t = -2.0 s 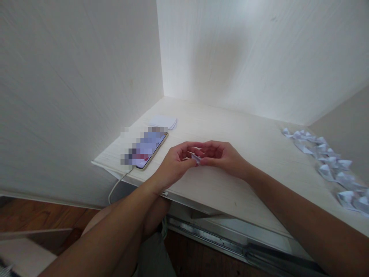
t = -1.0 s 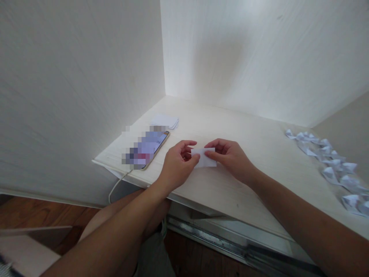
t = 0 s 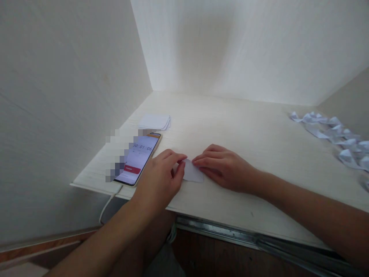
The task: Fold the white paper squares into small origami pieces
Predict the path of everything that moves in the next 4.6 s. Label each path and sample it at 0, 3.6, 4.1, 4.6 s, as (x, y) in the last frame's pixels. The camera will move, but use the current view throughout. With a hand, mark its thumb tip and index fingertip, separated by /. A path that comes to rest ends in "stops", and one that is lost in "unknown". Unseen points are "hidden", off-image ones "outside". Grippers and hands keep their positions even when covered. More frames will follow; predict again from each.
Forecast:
left hand: (183, 162)/(188, 159) (176, 176)/(189, 176) (178, 178)/(189, 180) (177, 183)/(189, 178)
right hand: (201, 168)/(193, 168) (200, 169)/(191, 176) (201, 173)/(194, 178) (203, 180)/(195, 184)

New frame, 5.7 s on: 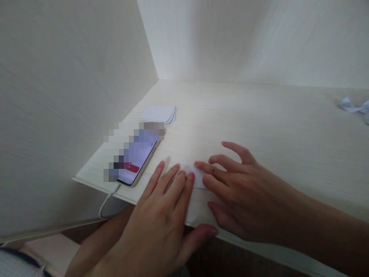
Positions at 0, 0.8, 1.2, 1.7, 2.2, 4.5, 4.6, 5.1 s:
small white paper being folded: (198, 178) (199, 179) (205, 180) (208, 185) (200, 189) (198, 183) (198, 183) (201, 184)
left hand: (212, 227)/(196, 178) (208, 215)/(198, 183) (213, 223)/(205, 187) (213, 223)/(206, 189) (198, 212)/(199, 186) (198, 212)/(203, 188) (199, 214)/(204, 189) (201, 213)/(205, 191)
right hand: (205, 202)/(200, 184) (204, 169)/(211, 161) (207, 168)/(209, 157) (208, 171)/(206, 161) (217, 191)/(205, 189) unknown

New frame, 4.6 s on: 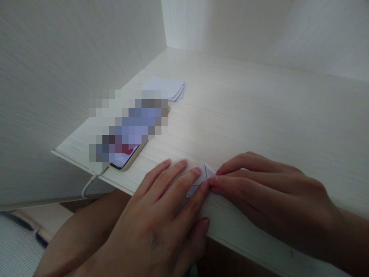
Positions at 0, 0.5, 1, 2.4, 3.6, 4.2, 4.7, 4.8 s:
small white paper being folded: (205, 177) (210, 179) (213, 180) (213, 178) hidden hidden (224, 250) (228, 252)
left hand: (204, 214)/(213, 184) (206, 213)/(213, 187) (201, 213)/(212, 187) (194, 213)/(213, 185) (212, 213)/(214, 174) (215, 214)/(214, 170) (213, 213)/(207, 185) (210, 209)/(208, 181)
right hand: (228, 187)/(213, 196) (220, 172)/(213, 167) (219, 175)/(213, 171) (218, 176)/(214, 172) (224, 197)/(201, 176) (218, 205)/(201, 169) (251, 239)/(230, 189) (253, 249)/(234, 195)

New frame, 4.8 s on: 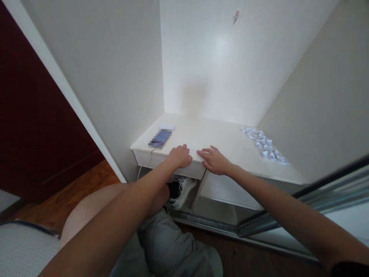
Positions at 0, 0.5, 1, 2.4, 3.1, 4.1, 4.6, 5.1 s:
small white paper being folded: (194, 155) (194, 155) hidden (193, 128) (194, 131) stops
left hand: (191, 158)/(189, 152) (189, 155)/(188, 149) (191, 149)/(188, 146) (194, 133)/(191, 135) (196, 136)/(190, 139) (196, 136)/(192, 139) (196, 136)/(193, 138) (197, 139)/(194, 139)
right hand: (203, 162)/(197, 153) (203, 157)/(202, 150) (205, 152)/(207, 147) (194, 136)/(191, 129) (195, 137)/(190, 133) (195, 138)/(190, 135) (194, 136)/(192, 136) (193, 138)/(194, 132)

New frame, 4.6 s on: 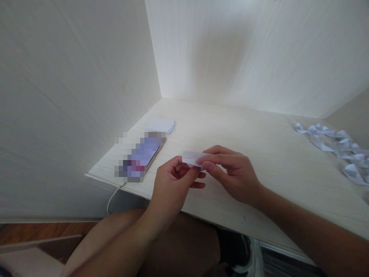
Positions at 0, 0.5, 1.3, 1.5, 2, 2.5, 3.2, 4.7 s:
small white paper being folded: (194, 159) (199, 162) (198, 162) (195, 161) (199, 156) (197, 162) (194, 164) (191, 169)
left hand: (205, 163)/(199, 164) (208, 169)/(202, 166) (201, 162)/(200, 166) (197, 160)/(197, 164) (186, 154)/(186, 159) (192, 165)/(194, 166) (194, 169)/(196, 161) (195, 168)/(195, 167)
right hand: (202, 164)/(196, 164) (200, 166)/(202, 150) (199, 165)/(200, 157) (200, 163)/(201, 155) (204, 158)/(209, 149) (201, 163)/(212, 160) (199, 168)/(197, 159) (196, 170)/(195, 170)

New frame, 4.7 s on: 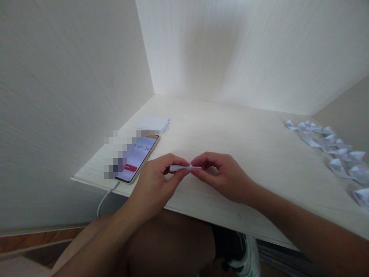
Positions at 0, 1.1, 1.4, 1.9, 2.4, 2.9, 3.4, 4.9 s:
small white paper being folded: (186, 168) (190, 165) (190, 165) (190, 166) (191, 169) (192, 171) (194, 165) (193, 166)
left hand: (190, 168)/(190, 167) (191, 165)/(186, 163) (192, 165)/(189, 162) (193, 164)/(191, 165) (196, 167)/(192, 167) (196, 168)/(195, 169) (164, 144)/(160, 146) (199, 173)/(196, 158)
right hand: (191, 170)/(190, 169) (195, 164)/(197, 162) (195, 164)/(198, 161) (193, 166)/(197, 162) (194, 165)/(194, 164) (194, 166)/(192, 163) (198, 158)/(200, 152) (197, 166)/(199, 165)

